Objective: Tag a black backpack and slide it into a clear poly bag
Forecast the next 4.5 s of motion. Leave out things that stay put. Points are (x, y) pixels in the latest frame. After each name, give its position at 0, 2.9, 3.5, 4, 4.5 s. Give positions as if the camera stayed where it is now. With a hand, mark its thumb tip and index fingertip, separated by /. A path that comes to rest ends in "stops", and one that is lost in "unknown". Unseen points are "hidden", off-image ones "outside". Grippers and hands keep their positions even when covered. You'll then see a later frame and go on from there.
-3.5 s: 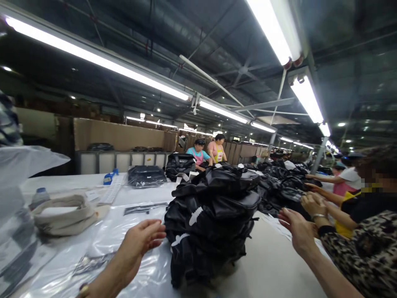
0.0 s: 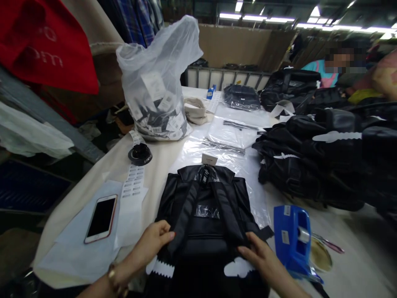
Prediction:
black backpack: (208, 236) (213, 175) (207, 178) (208, 176) (207, 174)
paper hang tag: (210, 160) (223, 159) (225, 161) (225, 161) (211, 170)
left hand: (177, 228)/(170, 232) (213, 160)/(215, 159) (210, 172)/(208, 169) (210, 169)/(207, 167) (211, 171)/(210, 171)
right hand: (239, 239)/(237, 235) (228, 177)/(235, 164) (227, 163)/(227, 169) (226, 165)/(226, 170) (218, 183)/(213, 176)

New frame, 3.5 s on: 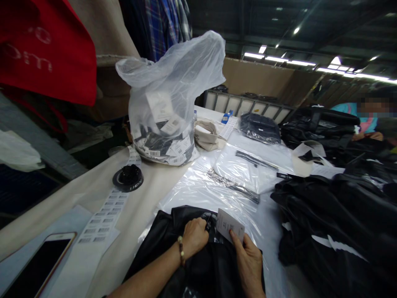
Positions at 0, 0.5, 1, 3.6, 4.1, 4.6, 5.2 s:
black backpack: (195, 263) (196, 267) (194, 268) (226, 239) hidden hidden (203, 229)
paper hang tag: (230, 226) (229, 228) (205, 246) (201, 245) stops
clear poly bag: (220, 199) (220, 199) (220, 199) (220, 199) (214, 210) (215, 208) (216, 199)
left hand: (205, 234)/(202, 232) (204, 237)/(201, 233) (204, 250)/(203, 247) (225, 216)/(217, 223) unknown
right hand: (232, 232)/(231, 235) (230, 238)/(229, 241) (213, 270)/(207, 254) unknown

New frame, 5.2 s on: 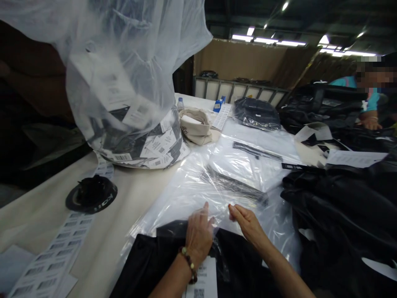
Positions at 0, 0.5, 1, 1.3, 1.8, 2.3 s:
black backpack: (195, 269) outside stops
clear poly bag: (214, 207) (214, 214) (207, 208) (202, 210) (209, 207) (208, 202)
left hand: (210, 218)/(208, 206) (160, 224)/(147, 211) (136, 231)/(130, 213) (128, 238)/(124, 223) (128, 238)/(128, 219) (133, 232)/(141, 219)
right hand: (230, 206)/(232, 221) (208, 253)/(223, 250) (223, 234)/(224, 245) (236, 274)/(235, 251) (261, 247)/(254, 241) (270, 245)/(268, 239)

